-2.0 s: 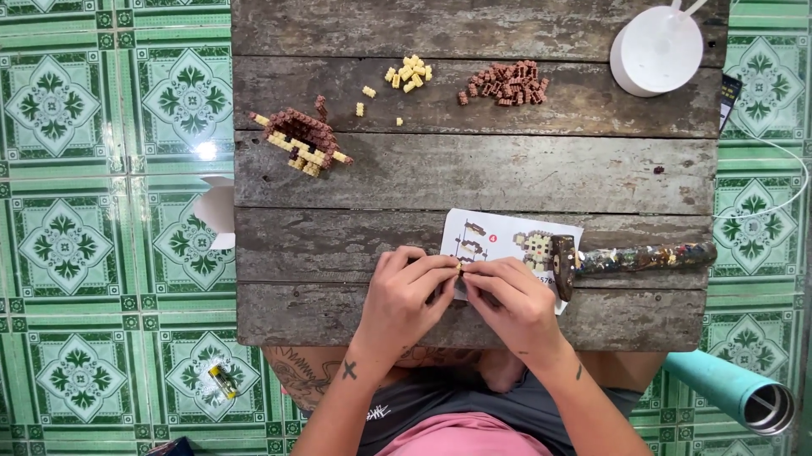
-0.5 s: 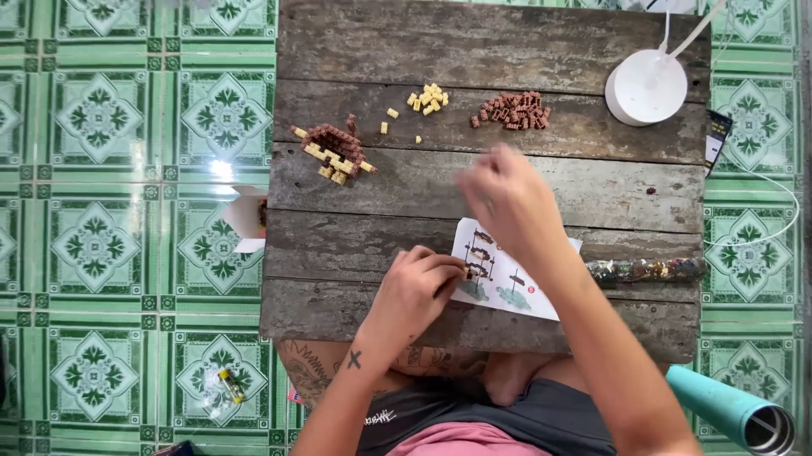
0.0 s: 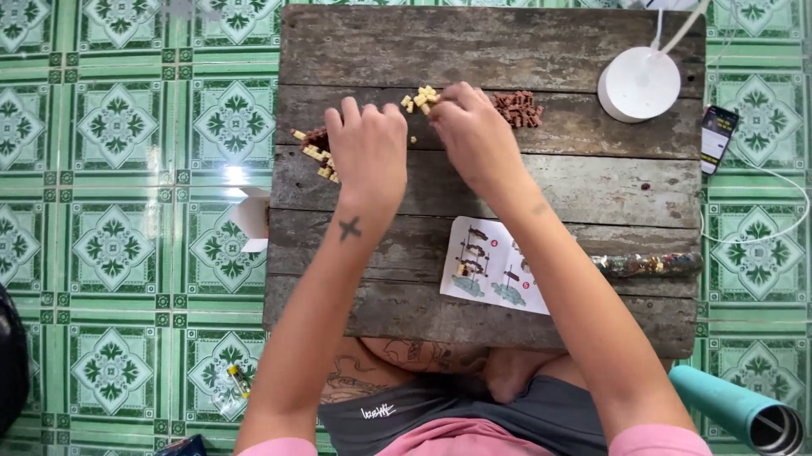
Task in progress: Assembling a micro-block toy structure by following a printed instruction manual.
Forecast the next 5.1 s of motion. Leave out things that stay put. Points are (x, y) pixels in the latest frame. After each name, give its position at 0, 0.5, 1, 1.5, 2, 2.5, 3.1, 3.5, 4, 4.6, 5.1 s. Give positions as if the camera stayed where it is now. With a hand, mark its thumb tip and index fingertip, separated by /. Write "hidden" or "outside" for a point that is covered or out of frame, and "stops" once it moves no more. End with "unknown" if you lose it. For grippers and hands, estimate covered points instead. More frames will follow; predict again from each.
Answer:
yellow micro brick: (410, 175) (442, 224) (475, 275) (473, 274) (473, 274) (469, 274) (467, 270) (468, 271) (485, 264) (506, 255) (506, 255)
yellow micro brick: hidden hidden (492, 273) (481, 274) (479, 274) (474, 275) (472, 270) (473, 271) (489, 264) (509, 255) (509, 255)
left hand: (381, 127)/(388, 137) (407, 157)/(422, 147) (471, 275)/(476, 270) (470, 275)/(471, 268) (469, 275)/(473, 267) (466, 275)/(469, 269) (464, 270)/(465, 264) (465, 272)/(467, 266) (439, 239)/(452, 225) (423, 160)/(423, 153) (443, 167)/(442, 160)
right hand: (434, 119)/(438, 120) (522, 234)/(523, 224) (496, 278)/(496, 264) (488, 279)/(484, 269) (483, 280)/(479, 270) (480, 281)/(477, 273) (477, 278)/(475, 267) (477, 277)/(475, 268) (509, 266)/(503, 265) (449, 94)/(451, 91) (433, 78)/(431, 89)

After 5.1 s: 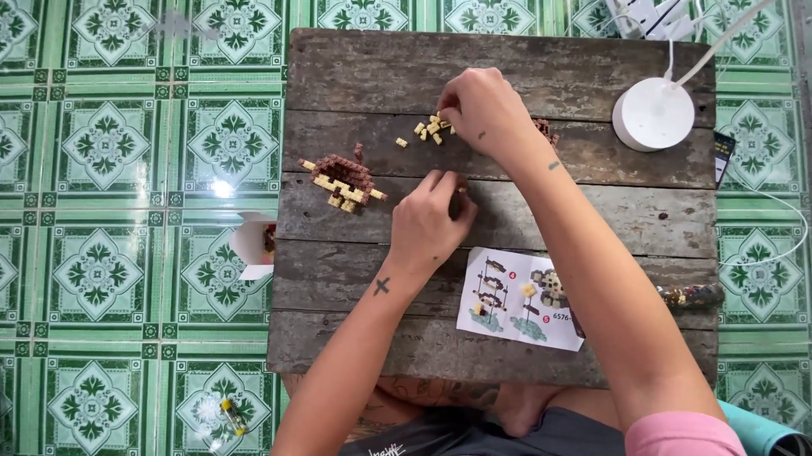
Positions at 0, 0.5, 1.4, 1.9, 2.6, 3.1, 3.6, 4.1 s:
yellow micro brick: (528, 290) (528, 290) (528, 290) (528, 290) (528, 290) (532, 288) (516, 198) (521, 198)
yellow micro brick: (532, 290) (532, 290) (532, 290) (532, 290) (532, 290) (536, 288) (520, 198) (525, 199)
tiny yellow micro brick: hidden (521, 172) (529, 189) (531, 193) (542, 187) (542, 195) (544, 192) (536, 198)
yellow micro brick: (444, 122) (526, 173) (530, 189) (530, 192) (540, 186) (540, 195) (542, 191) (533, 198)
left hand: (462, 198)/(461, 191) (513, 178)/(518, 164) (523, 194)/(528, 180) (522, 195)/(529, 182) (530, 215)/(532, 209) (537, 294)/(524, 286) (516, 205)/(529, 186) (522, 203)/(523, 184)
right hand: (449, 107)/(447, 118) (528, 176)/(528, 170) (538, 190)/(534, 186) (536, 194)/(534, 190) (542, 189)/(545, 185) (543, 194)/(542, 192) (548, 196)/(543, 182) (538, 203)/(534, 188)

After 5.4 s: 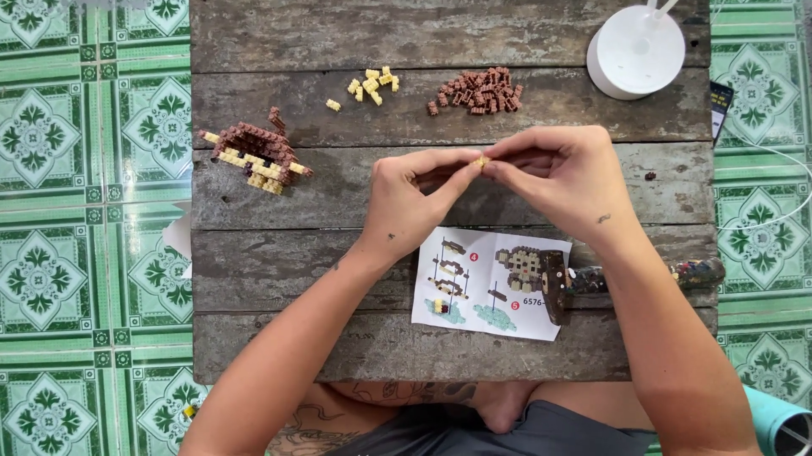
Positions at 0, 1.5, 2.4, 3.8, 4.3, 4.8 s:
tiny dark brown micro brick: (650, 176) (650, 176) (650, 176) hidden (480, 311) (461, 316)
left hand: (477, 167)/(481, 145) (441, 312)/(436, 312) (442, 313)/(432, 317) (441, 317)/(436, 306) (438, 315)/(430, 310) (436, 313)/(428, 312)
right hand: (493, 167)/(488, 148) (464, 321)/(457, 313) (461, 328)/(461, 327) (659, 192)/(650, 190) (487, 324)/(487, 319) (469, 322)/(467, 320)

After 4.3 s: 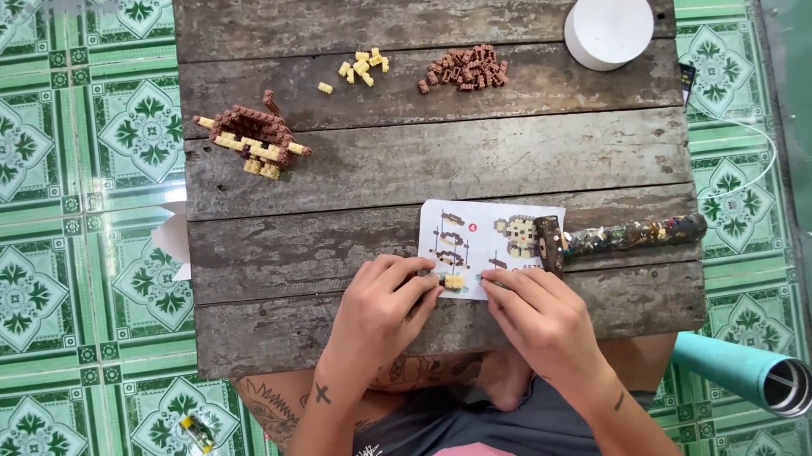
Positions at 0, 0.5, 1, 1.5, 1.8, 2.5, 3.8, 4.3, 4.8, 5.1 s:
tiny dark brown micro brick: (481, 277) (463, 284) (463, 286) (462, 286) (461, 288) (464, 295) (463, 284) stops
yellow micro brick: (325, 87) (325, 87) (325, 87) (325, 87) (325, 87) hidden (488, 282) (477, 280) (464, 282) (464, 283)
right hand: (487, 293)/(486, 288) (470, 294)/(468, 291) (472, 287)/(466, 294) (469, 288)/(465, 293) (470, 299)/(468, 293) (345, 105)/(339, 96) (506, 304)/(497, 286) (485, 293)/(482, 288) (472, 281)/(466, 287) (475, 294)/(473, 288)

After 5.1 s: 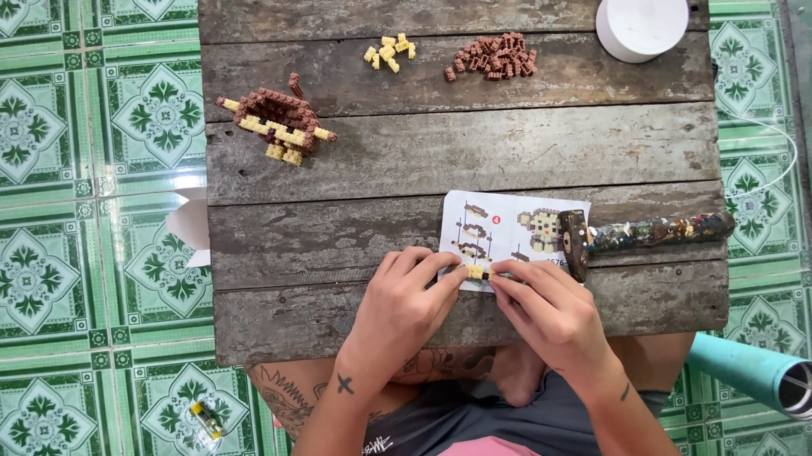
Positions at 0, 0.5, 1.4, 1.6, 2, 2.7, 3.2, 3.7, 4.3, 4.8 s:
yellow micro brick: (492, 276) hidden hidden hidden (497, 290) (484, 290) (483, 289) (482, 289) (484, 295) (482, 296)
reddish-brown micro brick: (450, 73) (450, 73) (450, 73) (450, 73) (453, 78) (468, 176) (480, 253) stops
left hand: (459, 277)/(463, 271) (460, 278)/(464, 270) (453, 278)/(456, 267) (472, 285)/(461, 270) (451, 277)/(469, 274) (474, 292)/(465, 278) (473, 291)/(469, 277) (471, 290)/(467, 278) (472, 294)/(467, 282) (472, 297)/(467, 281)
right hand: (500, 287)/(497, 282) (483, 305)/(485, 278) (496, 305)/(484, 279) (498, 297)/(486, 270) (458, 91)/(461, 61) (495, 263)/(497, 252) (492, 268)/(486, 259) (483, 261)/(478, 258) (500, 156)/(491, 153) (490, 80)/(501, 68)

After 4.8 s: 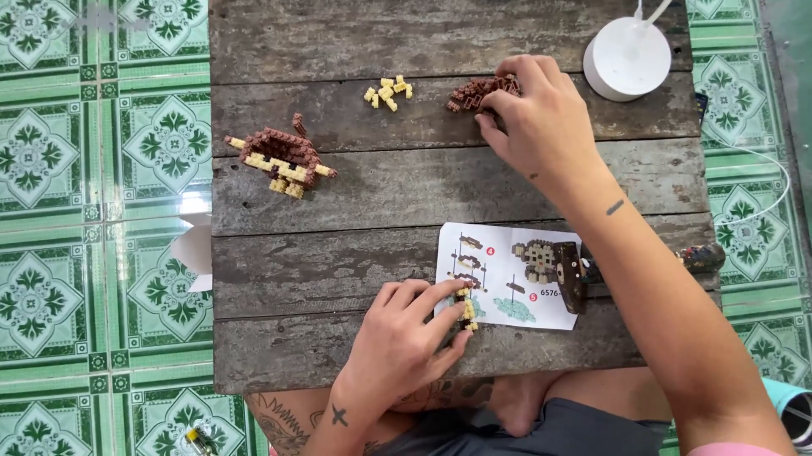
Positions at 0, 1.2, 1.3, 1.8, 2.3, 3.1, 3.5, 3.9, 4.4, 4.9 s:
yellow micro brick: (472, 327) (475, 334) (475, 334) (474, 333) (475, 335) (485, 328) (487, 324) (492, 319) hidden hidden
reddish-brown micro brick: (483, 114) (474, 290) (472, 290) (471, 290) (469, 293) hidden hidden hidden hidden hidden
reddish-brown micro brick: hidden (454, 104) (454, 104) (454, 104) (454, 104) (453, 109) (467, 188) (484, 284) (462, 284) (462, 285)
left hand: (465, 326)/(460, 310) (470, 334)/(467, 303) (469, 334)/(466, 303) (470, 333)/(466, 300) (473, 333)/(464, 303) (462, 315)/(459, 304) (450, 304)/(457, 299) (459, 308)/(456, 304) stops
right hand: (482, 115)/(493, 104) (488, 302)/(484, 294) (486, 301)/(483, 296) (485, 301)/(484, 297) (490, 319)/(478, 295) (455, 111)/(456, 101) (468, 258)/(467, 251) (499, 297)/(488, 282) (475, 289)/(470, 287) (476, 288)/(470, 285)

